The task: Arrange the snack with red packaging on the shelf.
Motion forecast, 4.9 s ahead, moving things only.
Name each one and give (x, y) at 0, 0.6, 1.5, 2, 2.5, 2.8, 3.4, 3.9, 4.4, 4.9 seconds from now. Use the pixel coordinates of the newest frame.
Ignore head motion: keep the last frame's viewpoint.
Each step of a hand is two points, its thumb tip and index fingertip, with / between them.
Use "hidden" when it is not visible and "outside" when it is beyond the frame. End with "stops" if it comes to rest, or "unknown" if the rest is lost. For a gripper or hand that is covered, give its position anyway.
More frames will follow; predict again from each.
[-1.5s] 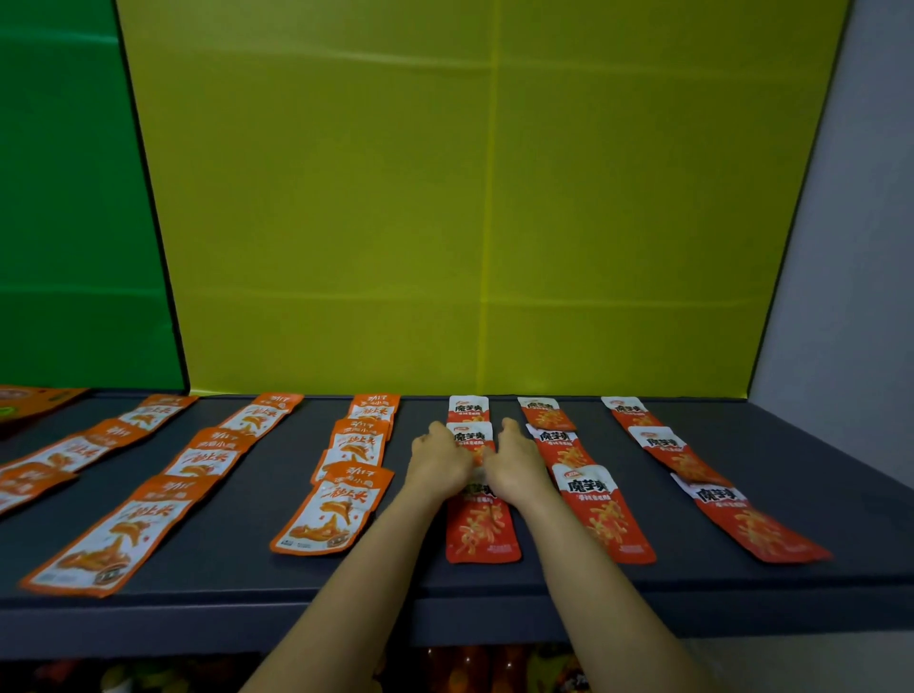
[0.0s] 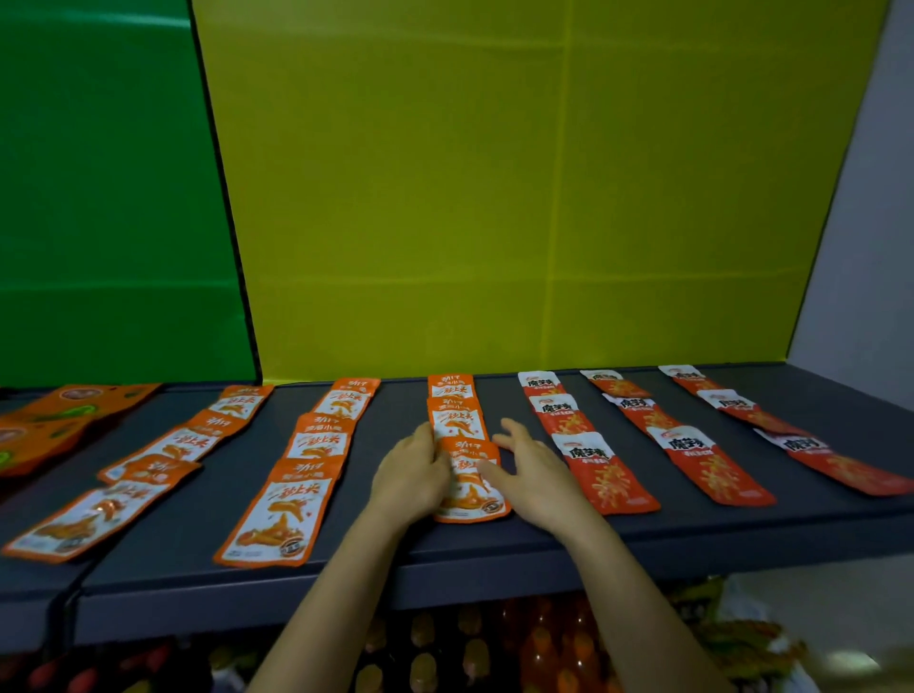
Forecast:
small orange and white snack packet: (283, 512) (283, 512) (283, 512) (292, 513) (294, 510) (307, 510) (305, 514) (289, 511) stops
small orange and white snack packet: (103, 509) (103, 509) (103, 509) (103, 509) (103, 509) (103, 509) (103, 509) (103, 509) (140, 507) (142, 516)
left hand: (444, 439)/(437, 427) (440, 427)/(437, 431) (386, 372)/(391, 358) (266, 462)/(270, 434) (278, 463)/(293, 448) (295, 420)/(288, 412) (298, 430)/(299, 415) (186, 401)/(217, 384) (103, 463)/(123, 438) (112, 489)/(134, 446)
right hand: (473, 455)/(499, 407) (473, 427)/(487, 409) (470, 388)/(468, 365) (317, 460)/(329, 447) (318, 456)/(335, 432) (326, 434)/(346, 417) (327, 430)/(345, 415) (305, 406)/(311, 379) (134, 484)/(175, 460) (137, 492)/(170, 438)

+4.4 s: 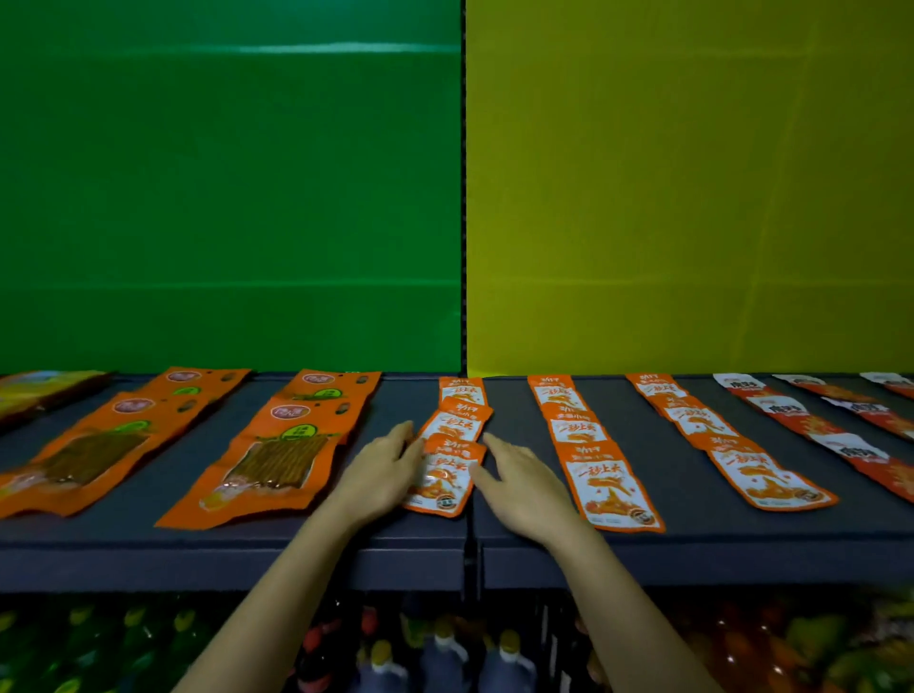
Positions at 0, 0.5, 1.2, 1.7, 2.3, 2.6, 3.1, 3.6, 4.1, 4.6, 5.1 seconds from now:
small orange and white snack packet: (443, 477) (453, 484) (462, 485) stops
large orange pack of snack sticks: (271, 462) (271, 462) (271, 462) (271, 462) (271, 462) (271, 462) (294, 461) (291, 479) (301, 470) (332, 460) (332, 460)
left hand: (423, 435)/(414, 416) (444, 459)/(431, 423) (447, 422)/(434, 421) (454, 414)/(443, 411) (446, 398)/(439, 392) (403, 368)/(408, 354) (278, 434)/(268, 415) (268, 455)/(253, 422) (274, 440)/(263, 412) (61, 418)/(61, 402) (54, 452)/(69, 423)
right hand: (468, 455)/(473, 437) (467, 462)/(468, 417) (478, 422)/(490, 410) (470, 410)/(480, 402) (476, 404)/(486, 390) (455, 386)/(458, 360) (309, 427)/(335, 417) (299, 446)/(326, 415) (308, 441)/(337, 413) (134, 425)/(182, 395) (84, 459)/(156, 417)

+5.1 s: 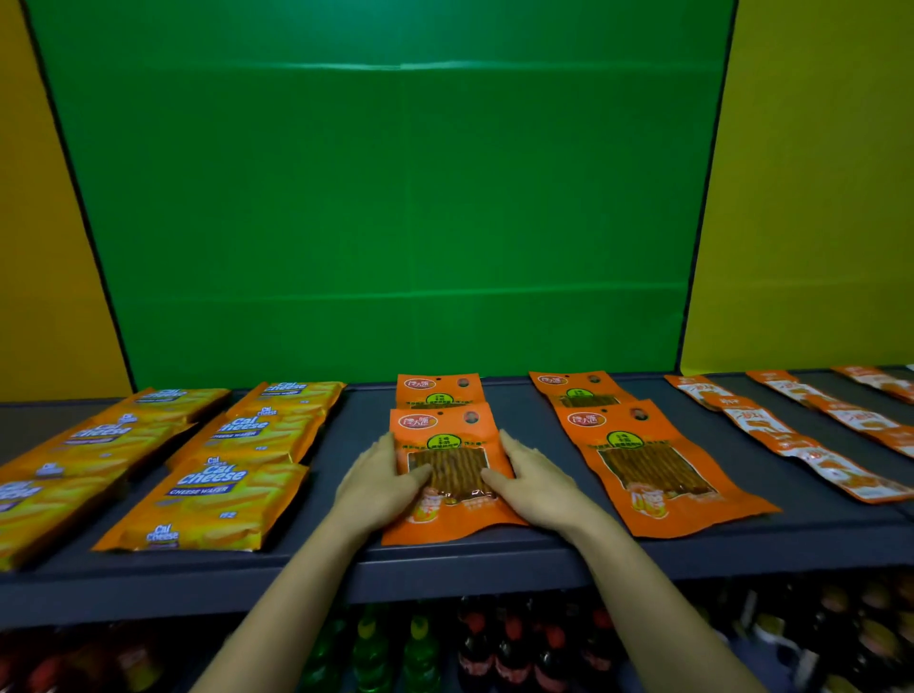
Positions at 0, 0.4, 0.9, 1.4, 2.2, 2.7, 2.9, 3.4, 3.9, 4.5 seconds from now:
yellow Cal Cheese wafer pack: (207, 503) (207, 503) (207, 503) (207, 503) (228, 500) (239, 499) (242, 498) (280, 494) stops
yellow Cal Cheese wafer pack: (36, 514) (36, 514) (36, 514) (36, 514) (36, 514) (36, 514) (36, 514) (57, 516) (82, 512) (85, 509)
left hand: (428, 458)/(406, 431) (437, 462)/(399, 431) (434, 456)/(404, 427) (230, 434)/(222, 419) (183, 456)/(188, 425) (186, 449)/(198, 418) (179, 441)/(186, 402) outside/(1, 441) outside/(9, 447) outside/(11, 452)
right hand: (475, 463)/(495, 421) (472, 464)/(481, 428) (475, 459)/(496, 415) (342, 446)/(363, 404) (252, 468)/(289, 423) (262, 463)/(289, 426) (266, 456)/(299, 421) (59, 463)/(95, 431) (59, 477)/(107, 448) (70, 472)/(120, 440)

